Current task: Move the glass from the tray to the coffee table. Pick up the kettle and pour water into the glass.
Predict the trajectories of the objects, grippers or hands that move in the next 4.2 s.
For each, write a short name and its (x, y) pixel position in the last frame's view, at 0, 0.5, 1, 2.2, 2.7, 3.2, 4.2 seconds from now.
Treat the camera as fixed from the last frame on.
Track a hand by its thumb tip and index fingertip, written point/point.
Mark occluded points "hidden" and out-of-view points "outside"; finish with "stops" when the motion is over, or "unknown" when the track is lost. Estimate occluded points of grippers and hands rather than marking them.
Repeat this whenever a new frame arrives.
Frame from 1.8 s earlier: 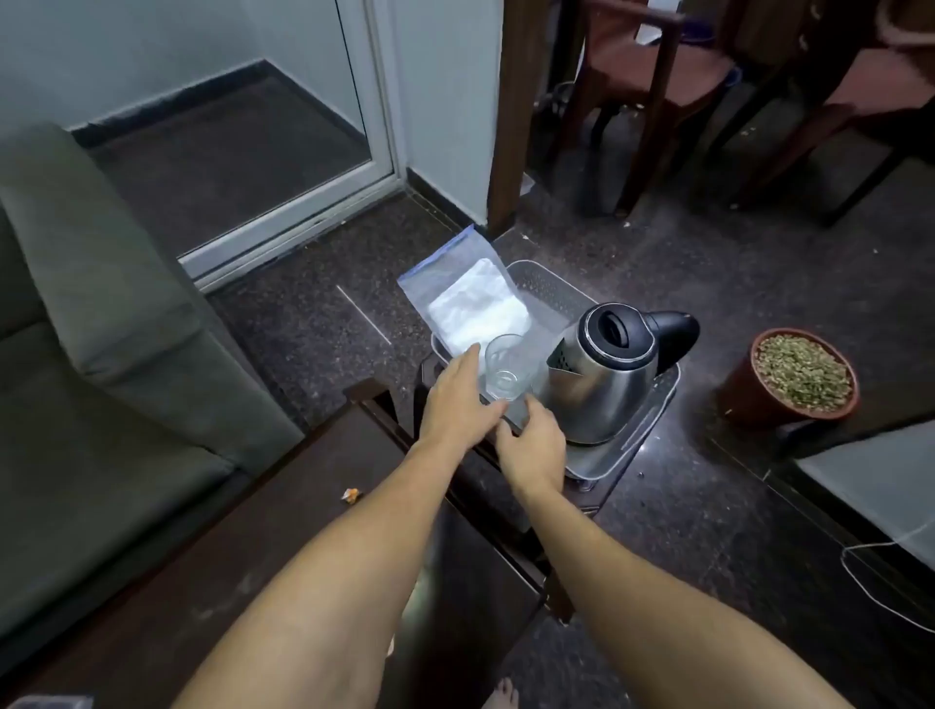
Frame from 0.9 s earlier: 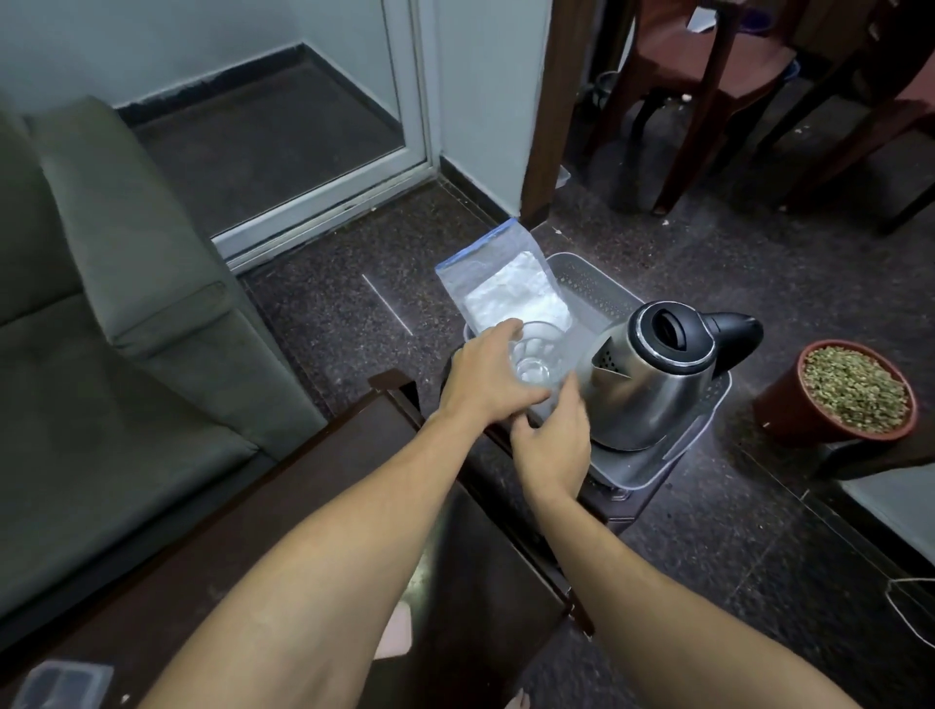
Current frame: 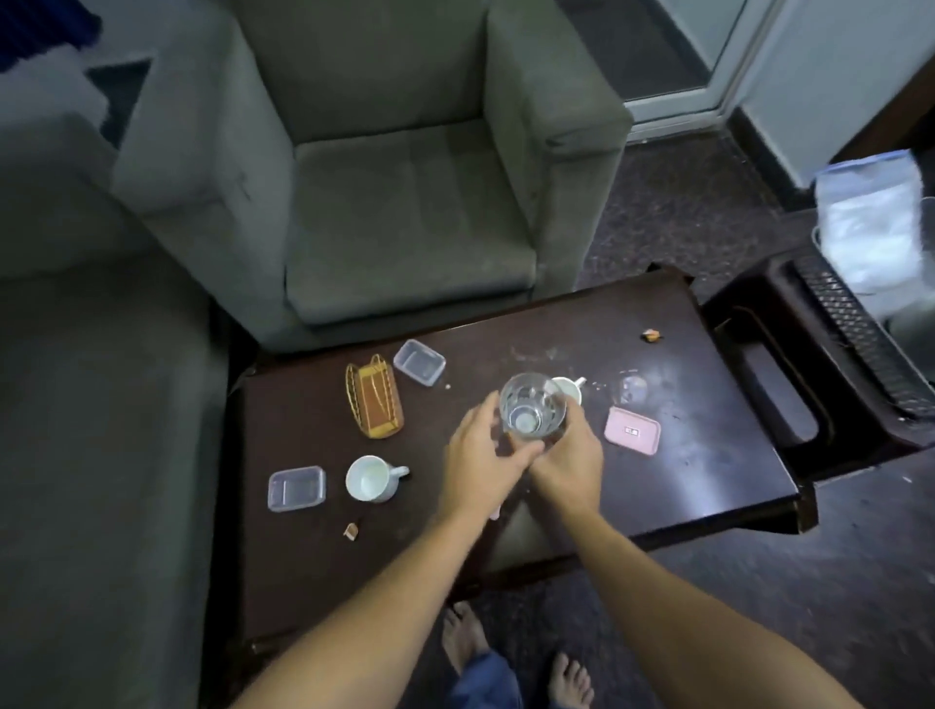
clear drinking glass: (530, 408) (472, 437) (464, 430) stops
steel electric kettle: (915, 333) (915, 333) (915, 333) (915, 333) (934, 347) (916, 347) (930, 277)
left hand: (544, 447)/(504, 391) (495, 499)/(474, 479) (502, 493)/(487, 482) outside outside outside outside
right hand: (510, 436)/(537, 396) (456, 462)/(481, 426) (465, 466)/(502, 421) outside outside outside outside

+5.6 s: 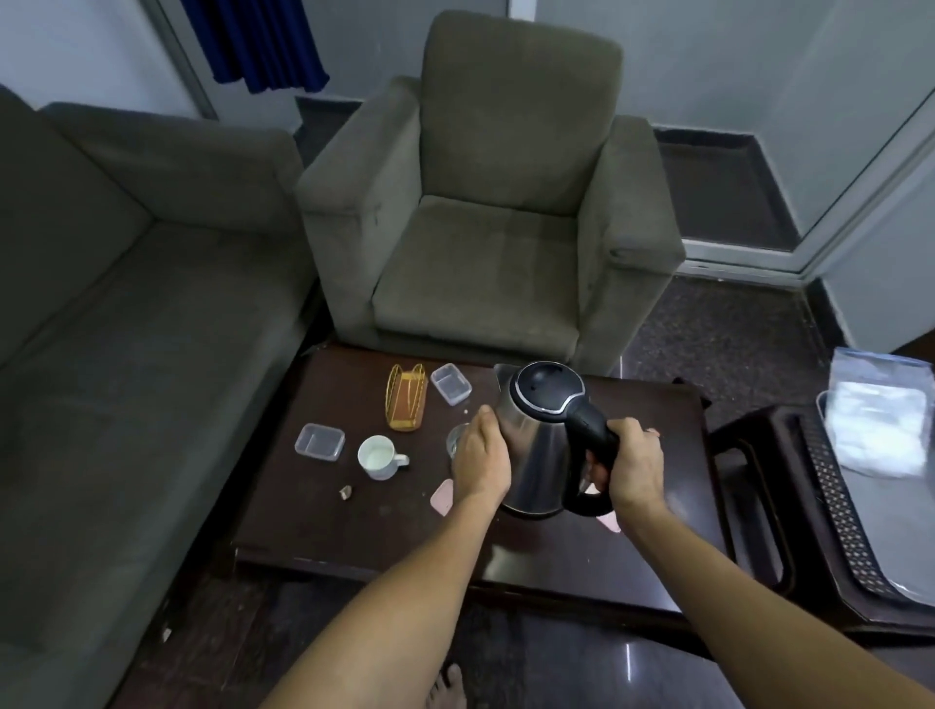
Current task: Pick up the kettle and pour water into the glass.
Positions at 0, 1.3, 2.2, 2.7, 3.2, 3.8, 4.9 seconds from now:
steel electric kettle: (544, 440) (516, 498) (521, 494) (520, 492) (520, 492) (521, 495) (528, 494)
left hand: (480, 409)/(490, 414) (476, 512)/(484, 506) (484, 512)/(501, 512) (485, 514)/(505, 521) (480, 518)/(501, 526) (482, 519)/(501, 527) (490, 517)/(511, 526)
right hand: (608, 426)/(594, 458) (528, 434)/(533, 477) (512, 421)/(524, 466) (510, 418)/(523, 463) (505, 416)/(521, 463) (507, 418)/(522, 465) (513, 416)/(530, 463)

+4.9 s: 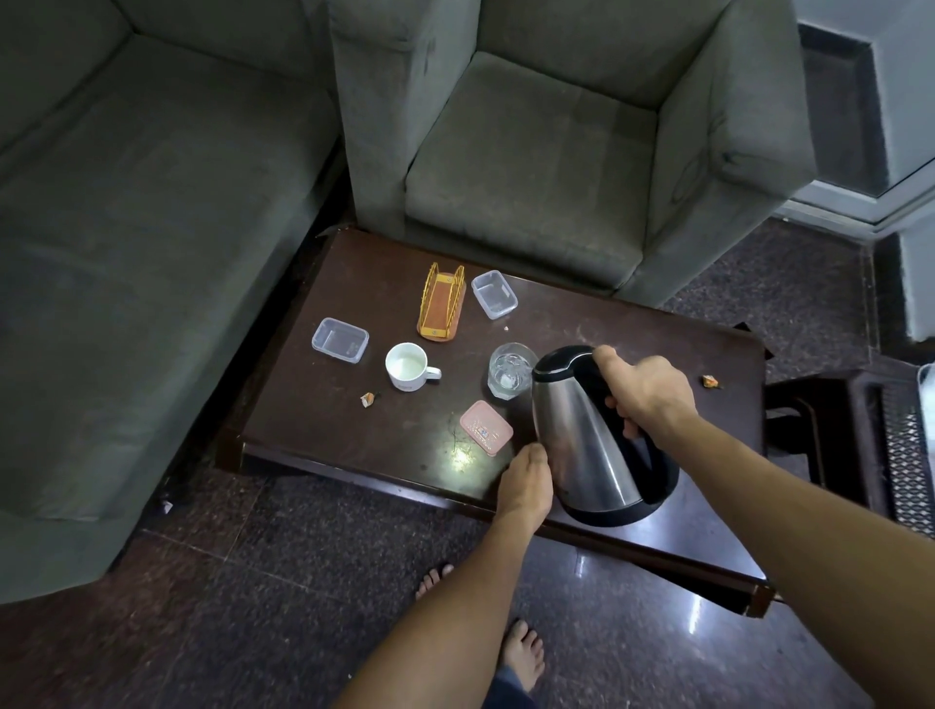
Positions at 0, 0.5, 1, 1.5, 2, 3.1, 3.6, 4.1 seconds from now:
steel electric kettle: (593, 436) (595, 436) (595, 434) (594, 435) (592, 436) (595, 418) (700, 408) (934, 401)
left hand: (538, 452)/(557, 463) (539, 452)/(557, 464) (538, 450)/(557, 462) (537, 451)/(556, 463) (532, 451)/(552, 465) (535, 416)/(553, 418) (649, 344)/(657, 340) (869, 293)/(880, 337)
right hand: (603, 347)/(607, 403) (603, 346)/(606, 403) (602, 343)/(605, 400) (601, 344)/(604, 401) (598, 343)/(601, 399) (656, 361)/(650, 412) (839, 385)/(813, 441) outside

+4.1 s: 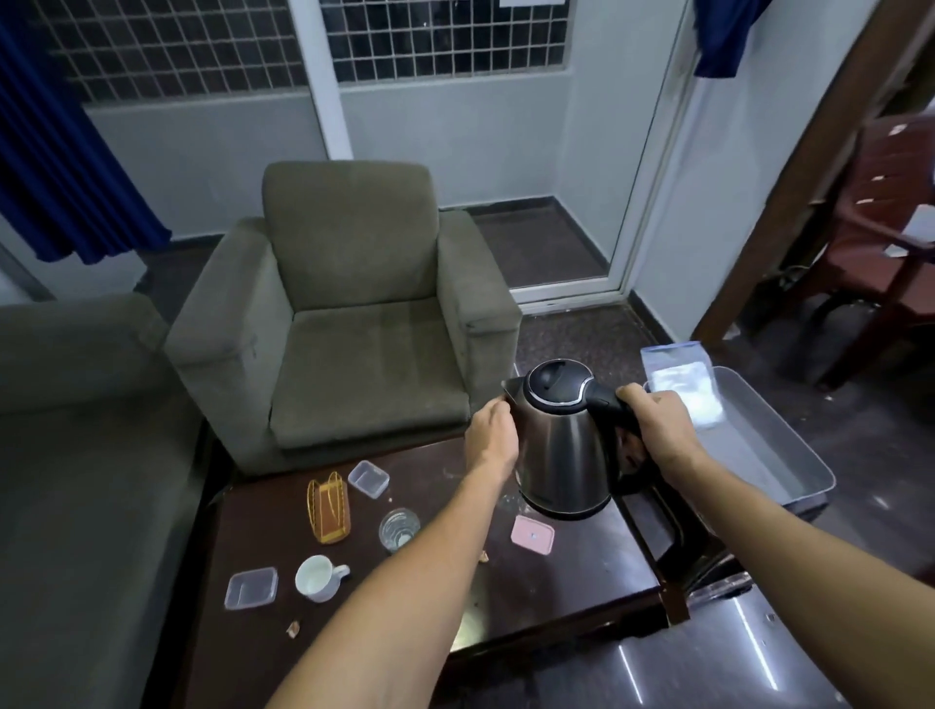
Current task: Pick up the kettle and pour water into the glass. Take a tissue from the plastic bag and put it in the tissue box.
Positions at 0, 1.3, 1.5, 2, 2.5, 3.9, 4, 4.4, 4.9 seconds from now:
steel electric kettle: (564, 439) (801, 413) (797, 420) (787, 432) (788, 433) (758, 429) stops
clear zip bag with blue seal: (682, 382) (682, 382) (682, 382) (682, 382) (682, 382) (675, 388) (681, 389) (677, 359) (670, 278)
white paper tissues: (687, 392) (687, 392) (687, 392) (687, 392) (687, 392) (687, 392) (687, 392) (678, 365) (674, 285)
left hand: (500, 407)/(517, 424) (736, 388)/(758, 393) (743, 398)/(758, 404) (737, 415)/(752, 419) (738, 415)/(749, 419) (657, 351)/(650, 364) (656, 349)/(658, 357) (677, 314)/(681, 322) (667, 203)/(665, 216)
right hand: (621, 393)/(629, 436) (855, 387)/(864, 421) (852, 397)/(852, 423) (834, 414)/(847, 432) (835, 417)/(847, 434) (677, 363)/(674, 355) (674, 360)/(671, 351) (686, 316)/(678, 311) (678, 206)/(682, 224)

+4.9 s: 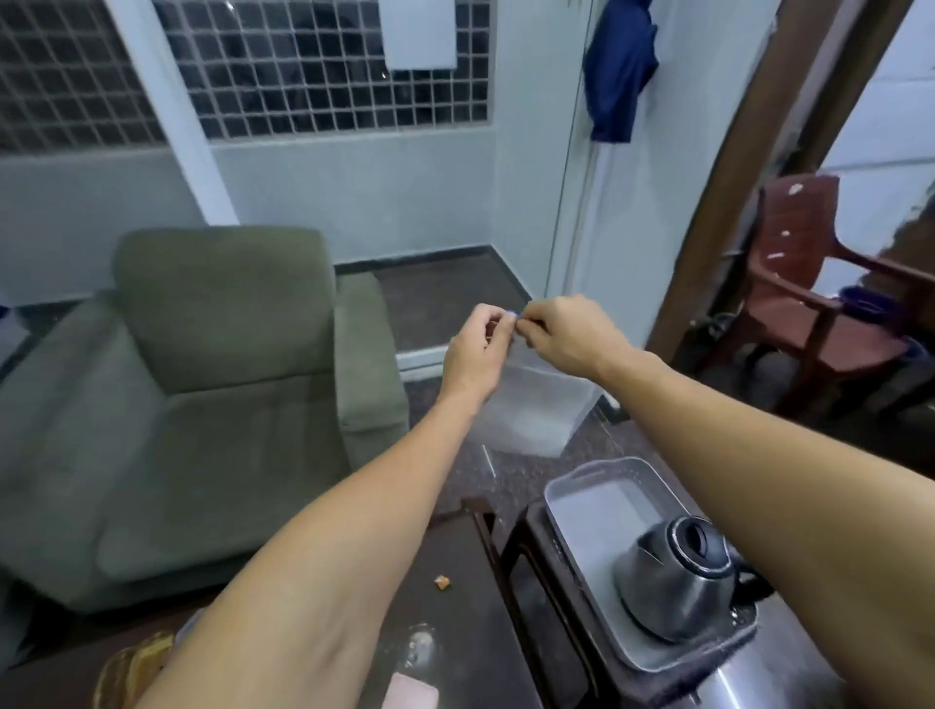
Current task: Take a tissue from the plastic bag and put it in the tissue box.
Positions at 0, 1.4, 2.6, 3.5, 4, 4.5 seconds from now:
clear zip bag with blue seal: (533, 395) outside (68, 456) (24, 532) (59, 525) (39, 513)
white paper tissues: (532, 409) outside outside outside outside outside
left hand: (509, 314)/(512, 328) outside (8, 410)/outside outside (13, 424)/(7, 460) (16, 412)/outside
right hand: (521, 319)/(530, 339) (67, 288)/(75, 307) (109, 379)/(100, 392) (36, 439)/(50, 453) (89, 454)/(55, 463) (85, 426)/(154, 418)

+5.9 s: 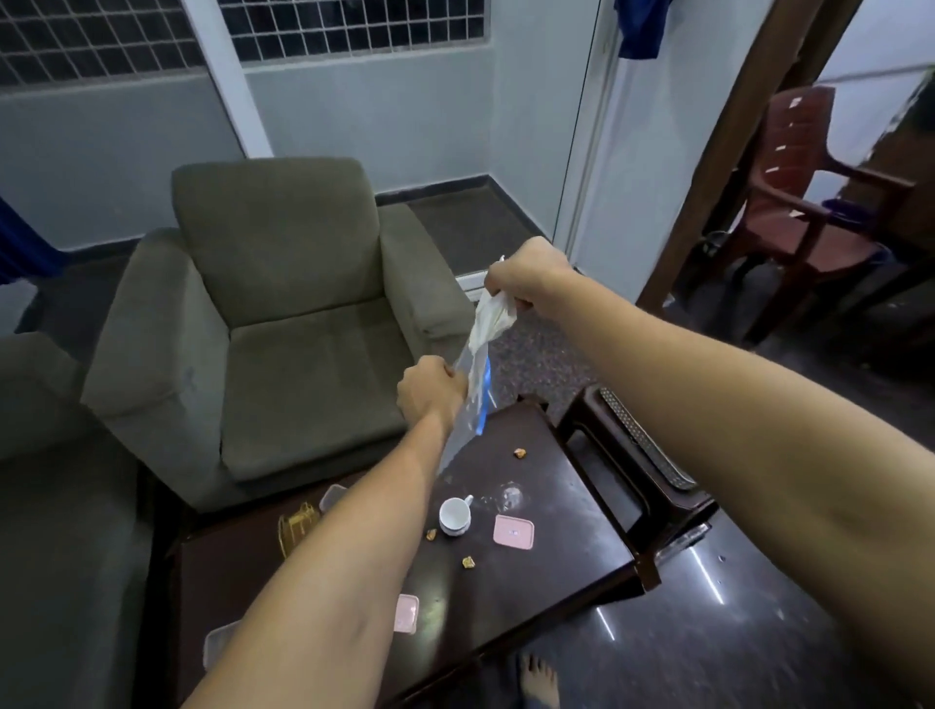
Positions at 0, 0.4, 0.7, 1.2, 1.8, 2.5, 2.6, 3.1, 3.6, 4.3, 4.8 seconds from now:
clear zip bag with blue seal: (467, 402) (490, 416) (504, 443) (527, 479) (507, 489) stops
white paper tissues: (489, 325) (525, 326) (532, 348) (535, 367) (443, 325) (246, 362) (231, 374) (204, 367) (182, 368) (165, 400) (163, 409)
left hand: (450, 377)/(455, 387) (482, 386)/(486, 394) (502, 410)/(501, 419) (535, 444)/(516, 440) (426, 314)/(428, 314) (217, 341)/(212, 345) (194, 338)/(197, 348) (170, 364)/(171, 358) (148, 380)/(147, 367) (116, 404)/(116, 390) (102, 422)/(95, 405)
right hand: (498, 285)/(505, 286) (540, 306)/(538, 311) (546, 334)/(550, 343) (546, 355)/(550, 362) (460, 299)/(458, 303) (273, 350)/(270, 347) (246, 346)/(255, 355) (221, 350)/(227, 352) (220, 346)/(204, 353) (172, 396)/(171, 390) (208, 389)/(178, 387)

